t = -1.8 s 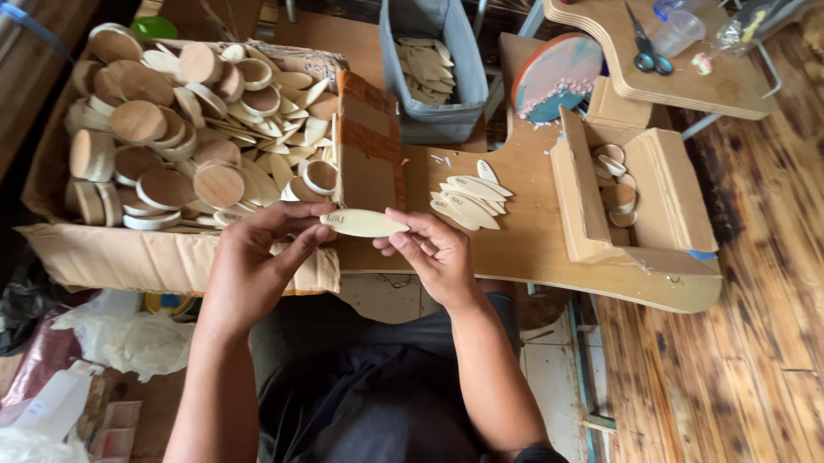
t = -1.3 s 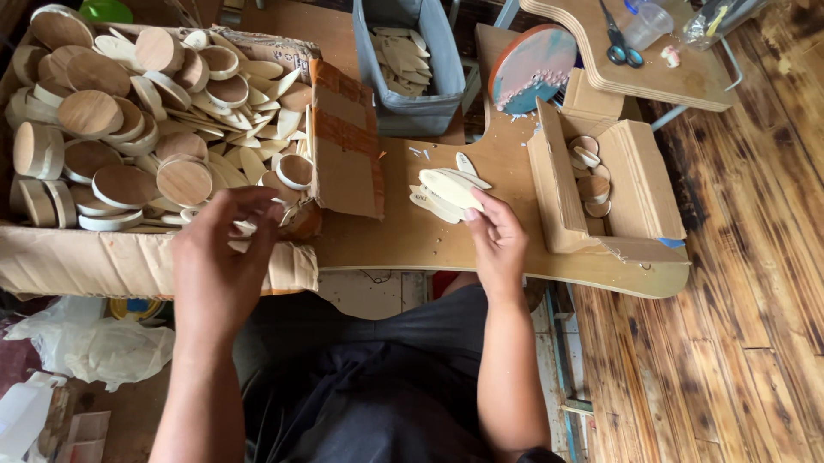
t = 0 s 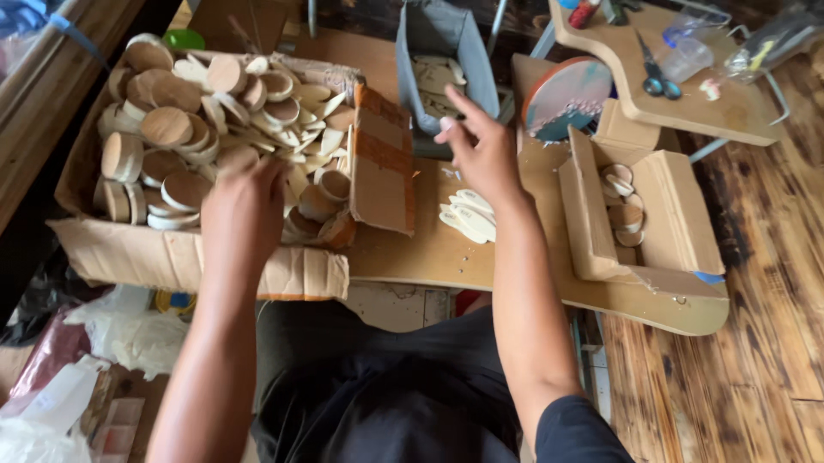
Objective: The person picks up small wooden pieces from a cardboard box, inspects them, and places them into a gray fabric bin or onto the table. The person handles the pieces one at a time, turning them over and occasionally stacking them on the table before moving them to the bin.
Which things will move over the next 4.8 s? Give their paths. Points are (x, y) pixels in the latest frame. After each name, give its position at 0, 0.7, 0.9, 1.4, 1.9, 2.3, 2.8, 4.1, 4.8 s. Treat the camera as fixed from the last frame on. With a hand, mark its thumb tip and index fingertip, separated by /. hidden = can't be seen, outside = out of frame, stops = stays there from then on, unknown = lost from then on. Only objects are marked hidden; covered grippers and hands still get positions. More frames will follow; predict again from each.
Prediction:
pale surfboard-shaped wooden piece: hidden hidden hidden (309, 154) (386, 196) (469, 108) hidden hidden hidden
left hand: (281, 179)/(287, 172) (303, 172)/(303, 158) (304, 181)/(301, 147) (266, 149)/(284, 137) (355, 191)/(355, 169) (301, 168)/(306, 149) (280, 187)/(287, 161) (331, 183)/(338, 179) (342, 191)/(349, 186)
right hand: (451, 120)/(451, 84) (380, 183)/(366, 158) (374, 195)/(360, 171) (359, 179)/(350, 155) (415, 210)/(407, 195) (481, 140)/(494, 108) (427, 143)/(453, 96) (397, 198)/(392, 182) (397, 220)/(399, 195)

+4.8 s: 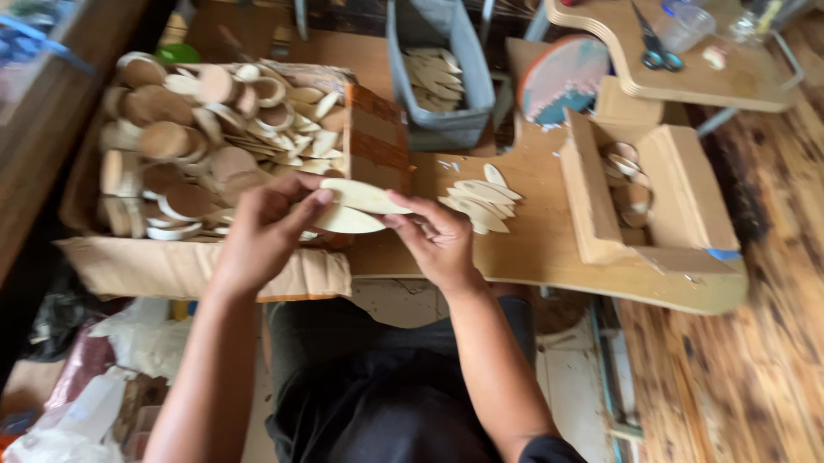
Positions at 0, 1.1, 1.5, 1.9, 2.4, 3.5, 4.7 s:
pale surfboard-shaped wooden piece: (364, 197) (441, 232) stops
pale surfboard-shaped wooden piece: (345, 220) (401, 244) (425, 245) (427, 261) (476, 144) hidden hidden
left hand: (331, 195)/(339, 190) (372, 249)/(385, 236) (393, 249)/(395, 232) (396, 259)/(400, 246) (348, 225)/(348, 209) (270, 151)/(274, 136) (283, 184)/(271, 171)
right hand: (391, 220)/(391, 196) (428, 244)/(423, 228) (432, 252)/(431, 232) (436, 263)/(437, 250) (465, 168)/(480, 170) (401, 161)/(401, 127) (366, 187)/(361, 169)

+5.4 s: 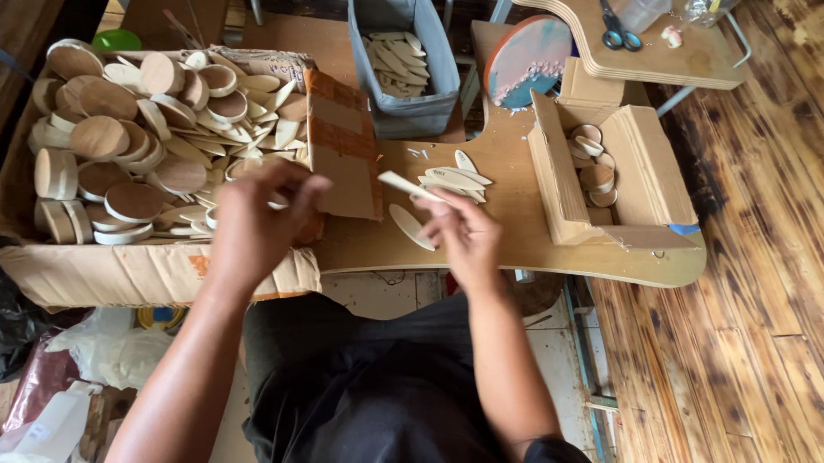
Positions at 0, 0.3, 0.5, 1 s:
pale surfboard-shaped wooden piece: (412, 188) (451, 191) stops
left hand: (329, 192)/(319, 192) (199, 134)/(214, 120) (256, 132)/(257, 136) (265, 142)/(252, 140)
right hand: (435, 212)/(428, 199) (463, 211)/(460, 189) (474, 204)/(470, 182) (476, 197)/(471, 177)

